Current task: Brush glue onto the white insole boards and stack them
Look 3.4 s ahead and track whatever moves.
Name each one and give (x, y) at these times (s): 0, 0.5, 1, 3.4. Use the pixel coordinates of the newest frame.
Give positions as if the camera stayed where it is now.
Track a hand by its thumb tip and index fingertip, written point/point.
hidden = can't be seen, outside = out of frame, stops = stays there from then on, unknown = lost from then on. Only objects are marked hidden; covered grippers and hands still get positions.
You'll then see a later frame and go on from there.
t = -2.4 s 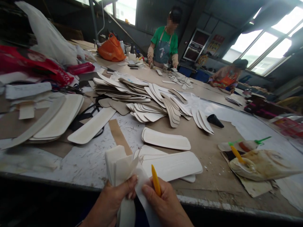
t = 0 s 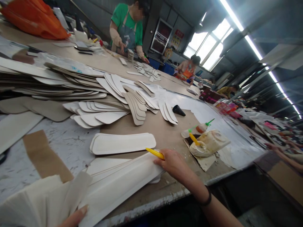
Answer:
yellow-handled glue brush: (161, 156) (166, 154) (170, 162) (175, 197)
white insole board: (121, 188) (121, 188) (123, 187) (96, 225)
thin white fabric strip: (121, 189) (124, 185) (123, 189) (98, 222)
right hand: (156, 160)/(159, 160) (164, 155)/(166, 157) (165, 161)/(164, 166) (162, 178)/(162, 194)

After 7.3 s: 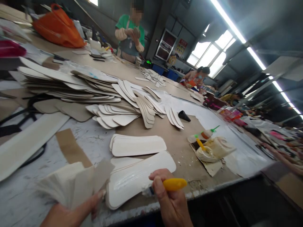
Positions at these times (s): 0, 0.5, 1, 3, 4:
yellow-handled glue brush: (166, 185) (131, 189) (132, 194) hidden (132, 202)
bundle of thin white fabric strips: hidden (86, 206) (84, 210) hidden outside
thin white fabric strip: hidden (113, 185) (113, 190) hidden outside
right hand: (158, 179)/(150, 188) (112, 185)/(115, 192) (113, 189)/(118, 197) unknown

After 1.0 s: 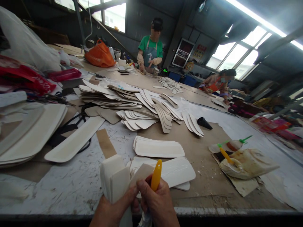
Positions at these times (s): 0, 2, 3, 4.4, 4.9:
yellow-handled glue brush: (154, 186) hidden (154, 192) (150, 172) (146, 178)
bundle of thin white fabric strips: (118, 189) hidden (114, 200) (114, 182) (120, 179)
thin white fabric strip: (139, 180) hidden (137, 208) (164, 188) (161, 191)

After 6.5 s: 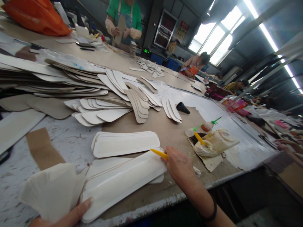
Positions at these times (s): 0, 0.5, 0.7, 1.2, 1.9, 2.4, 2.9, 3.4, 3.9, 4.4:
yellow-handled glue brush: (165, 156) (176, 163) (180, 168) (171, 181) (161, 135) (164, 149) (125, 182) (144, 176) (171, 172) (130, 224)
bundle of thin white fabric strips: hidden hidden (41, 218) (57, 185) (72, 152) (44, 198) (52, 210) (54, 209) (46, 212) (38, 215)
white insole board: (125, 184) (125, 185) (125, 191) (108, 197) (126, 142) (123, 145) stops
thin white fabric strip: (125, 185) (128, 182) (131, 186) (117, 192) (126, 143) (123, 146) stops
right hand: (166, 157)/(165, 157) (169, 159)/(169, 164) (164, 163)/(171, 172) (158, 167)/(162, 176) (154, 136)/(159, 142) (152, 142)/(150, 156) (113, 178)/(118, 182) (133, 172)/(136, 173) (161, 165)/(159, 166) (117, 219)/(112, 226)

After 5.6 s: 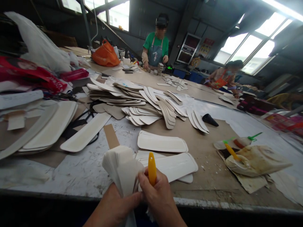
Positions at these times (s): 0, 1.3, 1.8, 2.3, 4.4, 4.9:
yellow-handled glue brush: (152, 179) (187, 176) (156, 168) (151, 169) (193, 174) (204, 176)
bundle of thin white fabric strips: (123, 177) (122, 180) (123, 169) (124, 166) hidden (125, 165)
thin white fabric strip: (133, 180) (176, 172) (163, 185) (162, 183) (157, 179) (160, 177)
left hand: (148, 188)/(144, 177) (141, 179)/(135, 180) (138, 170)/(132, 183) (140, 168)/(132, 180) unknown
right hand: (140, 173)/(142, 181) (175, 168)/(176, 176) (149, 177)/(158, 178) (146, 175)/(151, 177) (198, 175)/(195, 176) (197, 171)/(199, 177)

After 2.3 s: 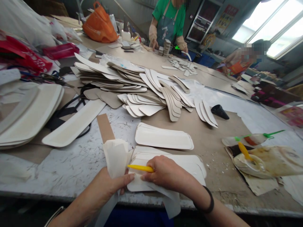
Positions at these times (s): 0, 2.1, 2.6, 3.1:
yellow-handled glue brush: (149, 169) (197, 174) (211, 180) (209, 188)
bundle of thin white fabric strips: (116, 169) hidden (118, 165) (108, 170)
white insole board: (166, 173) (166, 173) (166, 173) (157, 186)
thin white fabric strip: (162, 189) (157, 177) (160, 179) (155, 185)
right hand: (143, 178)/(149, 178) (204, 176)/(199, 176) (204, 174)/(204, 179) (197, 178)/(194, 182)

